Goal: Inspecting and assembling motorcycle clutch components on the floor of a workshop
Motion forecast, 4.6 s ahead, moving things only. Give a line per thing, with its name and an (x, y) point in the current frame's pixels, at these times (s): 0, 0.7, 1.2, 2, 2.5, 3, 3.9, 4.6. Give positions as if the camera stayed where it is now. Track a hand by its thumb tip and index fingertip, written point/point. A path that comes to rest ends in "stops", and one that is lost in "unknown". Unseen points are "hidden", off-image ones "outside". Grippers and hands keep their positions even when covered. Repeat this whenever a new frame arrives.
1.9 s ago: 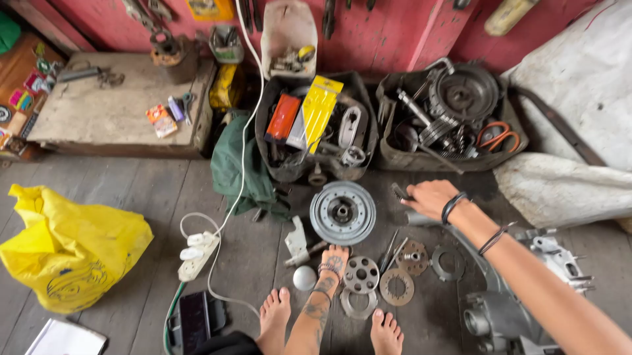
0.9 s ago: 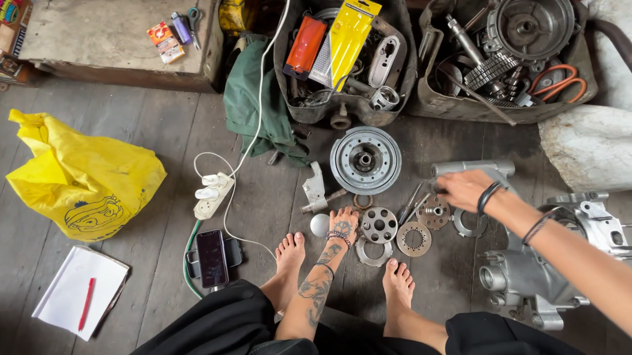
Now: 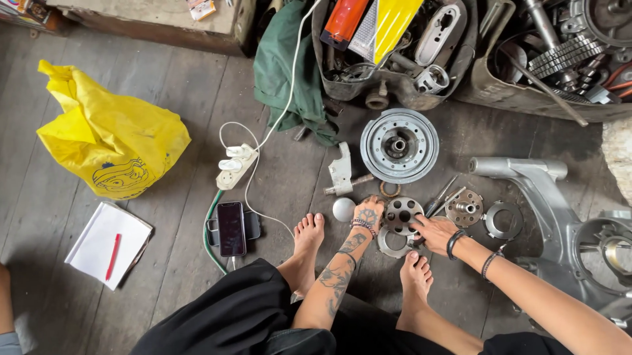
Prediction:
steel clutch plate ring: (395, 242) (395, 242) (395, 242) (395, 242) (401, 236) (397, 238) (449, 191) (449, 199)
black-handled wire brush: hidden hidden hidden (483, 228) (486, 232) (479, 228) (484, 145) (454, 151)
silver clutch hub with round holes: (404, 216) (435, 208) stops
left hand: (376, 214)/(378, 208) (389, 215)/(389, 195) (402, 203)/(396, 196) (389, 206)/(383, 205) (398, 219)/(395, 213) (391, 219)/(394, 214) (450, 185)/(452, 180) (451, 186)/(455, 187)
right hand: (419, 237)/(414, 229) (454, 230)/(448, 224) (463, 209)/(456, 204) (494, 239)/(496, 229) (494, 240)/(497, 234) (487, 238)/(488, 232) (479, 151)/(469, 155) (453, 160)/(437, 173)

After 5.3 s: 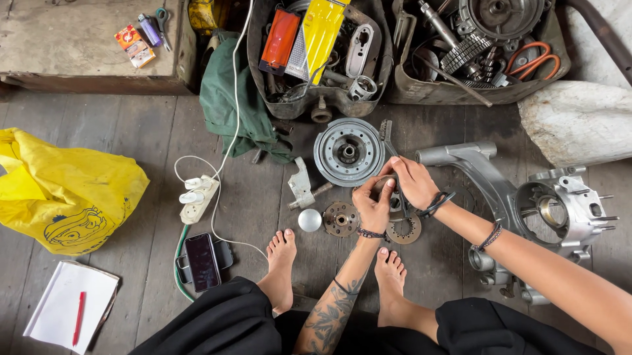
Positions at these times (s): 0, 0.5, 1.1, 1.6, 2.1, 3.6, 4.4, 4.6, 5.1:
steel clutch plate ring: (385, 189) (380, 177) (381, 175) (390, 206) (373, 195) (344, 181) (349, 184) (354, 185) (379, 187)
black-handled wire brush: (393, 150) (439, 119) (398, 139) (410, 160) (409, 165) (420, 193) (423, 206) (423, 194) (415, 209)
left hand: (392, 179)/(394, 182) (368, 164)/(371, 161) (333, 175)/(364, 159) (355, 242)/(407, 175) (342, 237)/(375, 150) (330, 236)/(320, 131) (348, 246)/(330, 149) (358, 241)/(335, 151) (382, 243)/(360, 143)
right hand: (393, 157)/(380, 171) (436, 126)/(418, 131) (396, 144)/(398, 138) (404, 176)/(417, 160) (426, 182)/(423, 142) (410, 199)/(418, 190) (395, 225)/(414, 215) (407, 203)/(421, 197) (394, 213)/(414, 217)

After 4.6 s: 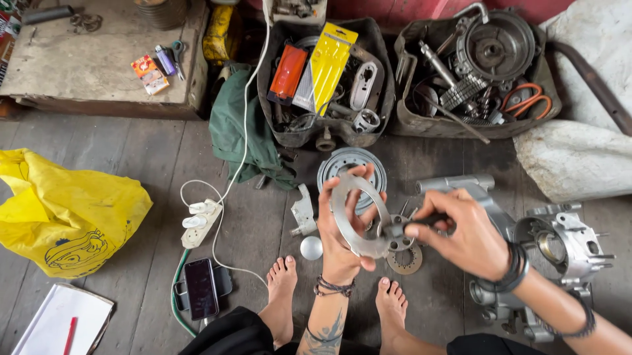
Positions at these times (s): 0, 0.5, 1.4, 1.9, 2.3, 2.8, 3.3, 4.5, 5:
steel clutch plate ring: (360, 216) (383, 218) (390, 233) (404, 233) (402, 242) (402, 246) (401, 251) (391, 240) (403, 243)
black-handled wire brush: (425, 223) (418, 240) (435, 200) (449, 187) (447, 208) (447, 197) (442, 220) (424, 207) (425, 214)
left hand: (364, 272)/(341, 181) (387, 274)/(365, 174) (374, 288)/(372, 166) (389, 290)/(400, 188) (392, 301)/(417, 210) (392, 308)/(416, 236) (386, 315)/(416, 224) (396, 308)/(377, 176) (410, 319)/(395, 186)
right hand: (409, 232)/(423, 226) (397, 243)/(417, 247) (423, 208)/(427, 199) (425, 203)/(443, 185) (407, 251)/(424, 217) (418, 227)/(440, 198) (407, 270)/(424, 226) (426, 217)/(424, 168) (429, 219)/(421, 176)

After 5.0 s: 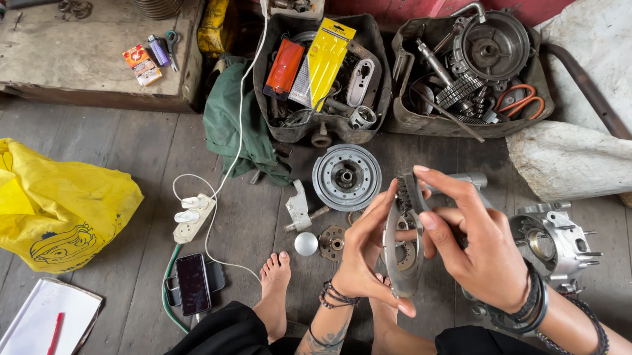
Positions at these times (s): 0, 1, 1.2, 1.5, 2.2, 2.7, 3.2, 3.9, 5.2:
steel clutch plate ring: (403, 240) (390, 227) (389, 232) (392, 232) (390, 236) (348, 213) (360, 213) (390, 261) (378, 231)
black-handled wire brush: (425, 212) (418, 209) (418, 231) (413, 230) (420, 255) (413, 229) (435, 230) (441, 220) (418, 220)
left hand: (409, 315)/(395, 184) (400, 283)/(383, 171) (398, 290)/(382, 174) (402, 288)/(386, 173) (391, 296)/(394, 180) (307, 241)/(341, 160) (308, 209)/(380, 197) (346, 298)/(407, 207) (361, 287)/(369, 177)
right hand: (428, 217)/(422, 174) (417, 213)/(409, 175) (412, 236)/(403, 201) (413, 237)/(400, 202) (408, 258)/(394, 223) (413, 236)/(398, 197) (407, 233)/(420, 209) (412, 227)/(418, 197) (412, 226)/(406, 189)

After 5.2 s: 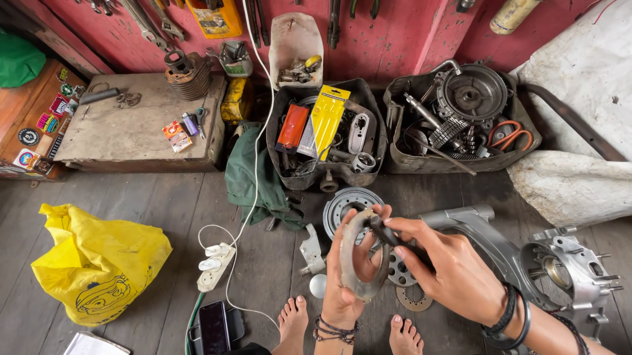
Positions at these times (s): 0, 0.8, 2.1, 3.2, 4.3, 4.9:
steel clutch plate ring: (363, 254) (381, 265) (376, 275) (389, 283) (443, 174) (431, 211)
black-handled wire brush: (405, 247) (409, 229) (430, 234) (439, 233) hidden (449, 247)
left hand: (349, 300)/(356, 211) (359, 289)/(385, 219) (375, 321)/(390, 232) (378, 337)/(401, 245) (474, 235)/(439, 112) (264, 273)/(262, 255)
right hand: (402, 252)/(391, 220) (400, 238)/(401, 226) (388, 282)/(406, 245) (410, 280)/(430, 239) (485, 228)/(449, 217) (442, 199)/(441, 212)

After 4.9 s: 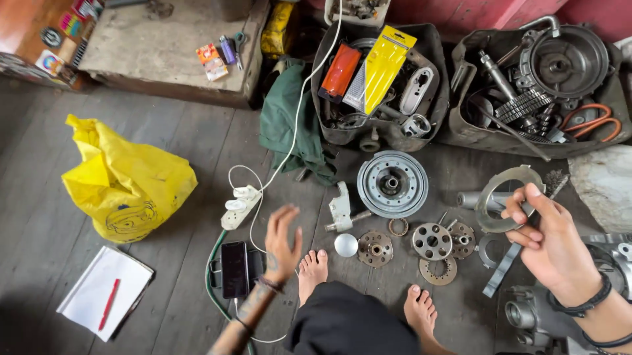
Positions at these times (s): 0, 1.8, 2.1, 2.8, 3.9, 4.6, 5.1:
steel clutch plate ring: (510, 199) hidden hidden (453, 168) (476, 263) (481, 282) (486, 284)
black-handled wire brush: (521, 242) hidden hidden (521, 168) (509, 260) (555, 247) (550, 299)
left hand: (302, 229)/(302, 210) (540, 234)/(522, 195) (508, 237)/(485, 200) (480, 237)/(461, 116) (479, 341)/(496, 191) (463, 337)/(495, 263) (468, 335)/(503, 264)

